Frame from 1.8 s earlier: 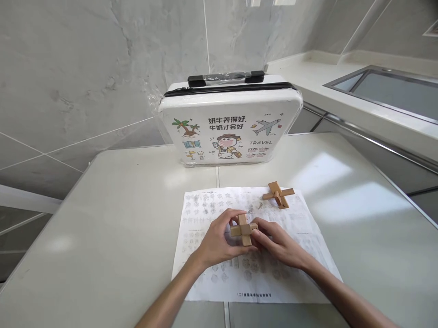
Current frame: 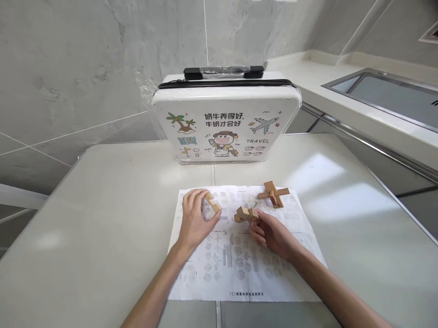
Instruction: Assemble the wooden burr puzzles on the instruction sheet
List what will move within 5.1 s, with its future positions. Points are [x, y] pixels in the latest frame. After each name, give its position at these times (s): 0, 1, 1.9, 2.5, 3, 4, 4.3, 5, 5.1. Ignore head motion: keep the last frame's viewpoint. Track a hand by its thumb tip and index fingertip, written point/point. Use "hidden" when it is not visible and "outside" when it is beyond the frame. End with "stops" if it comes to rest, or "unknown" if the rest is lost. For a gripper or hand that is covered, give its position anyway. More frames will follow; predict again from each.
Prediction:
light notched wooden block: [213, 203] [215, 203] [215, 203] [218, 206] [235, 213] [200, 203] [198, 202] [192, 202] [192, 202]
light notched wooden block: [243, 214] [242, 219] [206, 205] [210, 210] [229, 218] [196, 206] [199, 204] [188, 205] [188, 205]
light notched wooden block: [248, 215] [243, 210] [243, 206] [241, 208] [243, 218] hidden hidden [198, 197] [198, 197]
left hand: [220, 210]/[212, 193] [240, 228]/[237, 228] [206, 208]/[201, 216] [225, 216]/[219, 195] [237, 231]/[236, 203] [206, 201]/[201, 197] [209, 202]/[205, 188] [236, 228]/[243, 227] [237, 226]/[242, 221]
right hand: [255, 208]/[257, 226] [251, 216]/[246, 214] [249, 214]/[249, 210] [246, 215]/[247, 211] [242, 222]/[242, 216] [246, 224]/[239, 218] [247, 219]/[242, 218] [272, 193]/[269, 202] [267, 198]/[268, 213]

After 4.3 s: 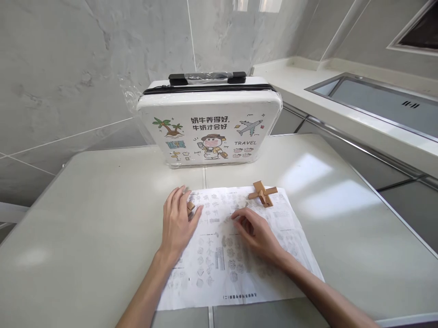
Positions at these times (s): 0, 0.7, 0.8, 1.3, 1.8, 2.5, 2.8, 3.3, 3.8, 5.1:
light notched wooden block: [190, 210] [178, 211] stops
flat brown notched wooden slat: [262, 193] [266, 190] [260, 190] [234, 237] [231, 231] [235, 221] [231, 222] [215, 212] [217, 216] [219, 224]
flat brown notched wooden slat: [262, 193] [266, 190] [260, 190] [231, 241] [227, 235] [230, 219] [231, 215] [244, 202] [238, 205] [231, 227]
flat wooden slat with closed slot: [262, 193] [266, 190] [260, 190] [233, 242] [229, 237] [233, 224] [235, 219] [245, 205] [242, 209] [231, 230]
left hand: [200, 206]/[195, 193] [227, 231]/[233, 230] [228, 229]/[232, 224] [237, 281]/[240, 216] [231, 273]/[235, 215] [229, 244]/[239, 216] [226, 231]/[227, 224] [216, 212]/[215, 210] [220, 216]/[219, 213] [218, 218]/[221, 220]
right hand: [237, 222]/[233, 221] [260, 195]/[258, 204] [255, 200]/[257, 214] [245, 256]/[263, 261] [242, 246]/[258, 255] [239, 234]/[249, 256] [239, 231]/[246, 252] [247, 214]/[250, 235] [242, 220]/[247, 241] [245, 237]/[228, 221]

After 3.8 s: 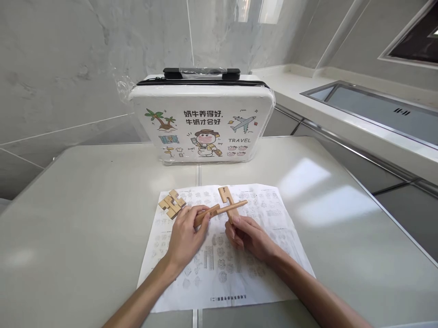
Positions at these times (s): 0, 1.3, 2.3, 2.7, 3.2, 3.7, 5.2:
flat brown notched wooden slat: [228, 202] [220, 224] [225, 226] [224, 225] [225, 225] [228, 225] [231, 228]
flat wooden slat with closed slot: [232, 207] [220, 227] [231, 228] [229, 227] [231, 227] [237, 228] [230, 214]
left hand: [209, 213]/[210, 211] [206, 214]/[210, 218] [207, 214]/[211, 217] [206, 213]/[210, 215] [206, 213]/[210, 215] [207, 214]/[211, 215] [216, 220]/[219, 207]
right hand: [231, 217]/[236, 240] [232, 233]/[217, 218] [231, 224]/[225, 219] [231, 225]/[224, 215] [231, 225]/[228, 218] [233, 224]/[230, 216] [226, 217]/[227, 223]

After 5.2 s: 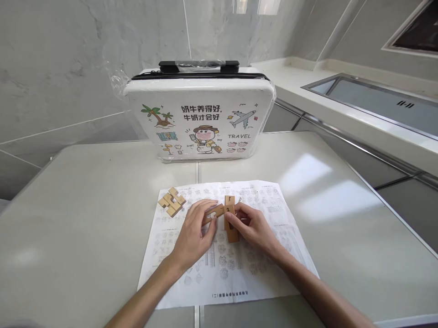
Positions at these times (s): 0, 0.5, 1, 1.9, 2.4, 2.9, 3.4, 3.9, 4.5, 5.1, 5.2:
flat brown notched wooden slat: [213, 214] [212, 207] [214, 202] [213, 205] [200, 209] [186, 214] [172, 219] stops
flat brown notched wooden slat: [231, 225] [231, 226] [232, 226] [228, 210] [212, 215] [197, 215] [183, 216] stops
flat wooden slat with closed slot: [230, 211] [232, 209] [228, 210] [242, 208] [221, 213] [204, 199] [195, 204] stops
left hand: [216, 218]/[219, 204] [212, 215]/[215, 198] [223, 225]/[230, 205] [224, 229]/[233, 211] [227, 231]/[228, 206] [205, 218]/[213, 208] [216, 228]/[232, 217] [222, 235]/[239, 221] stops
right hand: [226, 214]/[227, 220] [226, 213]/[231, 222] [228, 210]/[229, 219] [241, 201]/[243, 194] [229, 216]/[226, 211] [228, 220]/[224, 218] [230, 220]/[225, 220] stops

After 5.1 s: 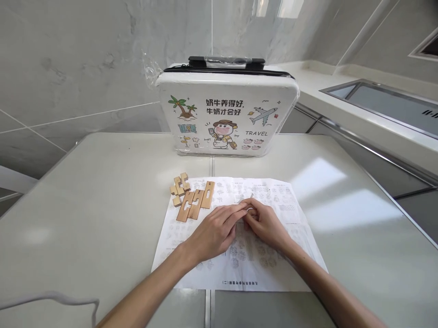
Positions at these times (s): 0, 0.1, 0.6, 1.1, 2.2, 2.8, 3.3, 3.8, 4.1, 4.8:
light notched wooden block: [179, 186] [179, 186] [179, 186] [179, 186] [179, 186] [182, 184] [180, 185] [181, 180] [221, 201] [236, 209]
light notched wooden block: [175, 195] [175, 195] [175, 195] [175, 195] [175, 195] [176, 194] [173, 192] [172, 185] [207, 207] [223, 213]
light notched wooden block: [185, 181] [185, 181] [185, 181] [185, 181] [185, 181] [187, 180] [186, 180] [185, 177] [225, 200] [242, 211]
left hand: [233, 225]/[253, 212] [233, 225]/[254, 212] [233, 224]/[253, 212] [232, 226]/[252, 213] [233, 224]/[253, 212] [192, 195]/[190, 176] [191, 192]/[184, 172] [190, 185]/[182, 169] [227, 215]/[223, 187] [232, 229]/[229, 202]
right hand: [244, 213]/[239, 211] [244, 213]/[239, 211] [244, 212]/[239, 211] [244, 213]/[239, 211] [244, 212]/[239, 211] [242, 210]/[239, 214] [242, 210]/[238, 214] [241, 210]/[238, 212] [245, 202]/[242, 206] [239, 222]/[243, 218]

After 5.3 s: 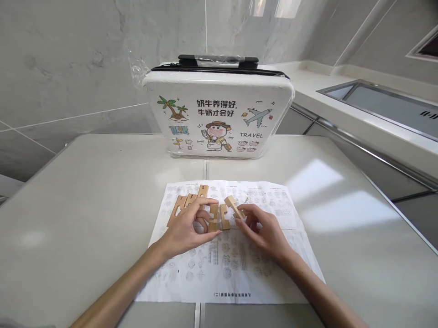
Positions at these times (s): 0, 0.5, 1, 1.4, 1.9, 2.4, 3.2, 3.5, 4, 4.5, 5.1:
light notched wooden block: [224, 217] [224, 217] [224, 217] [224, 217] [227, 218] [231, 214] [225, 221] [229, 224] [228, 231] [224, 230] [226, 234]
light notched wooden block: [214, 218] [215, 221] [222, 226] [218, 222] [214, 214] [213, 215] [220, 226] [223, 230] [225, 233] [223, 230] [227, 236]
light notched wooden block: [235, 208] [226, 223] [222, 225] [217, 216] [212, 209] [212, 209] [218, 218] [220, 222] [223, 227] [222, 224] [226, 227]
left hand: [220, 232]/[217, 205] [225, 236]/[221, 208] [232, 251]/[227, 217] [232, 242]/[221, 209] [228, 230]/[215, 201] [229, 230]/[215, 202] [233, 241]/[223, 209] [234, 243]/[228, 213] [235, 246]/[231, 217] [236, 248]/[229, 212] [221, 230]/[230, 220]
right hand: [237, 221]/[234, 214] [234, 228]/[228, 221] [233, 231]/[229, 224] [232, 226]/[232, 218] [228, 226]/[229, 224] [231, 225]/[231, 218] [233, 225]/[234, 222] [233, 233]/[234, 215] [230, 240]/[232, 219] [233, 226]/[229, 225] [231, 228]/[228, 232]

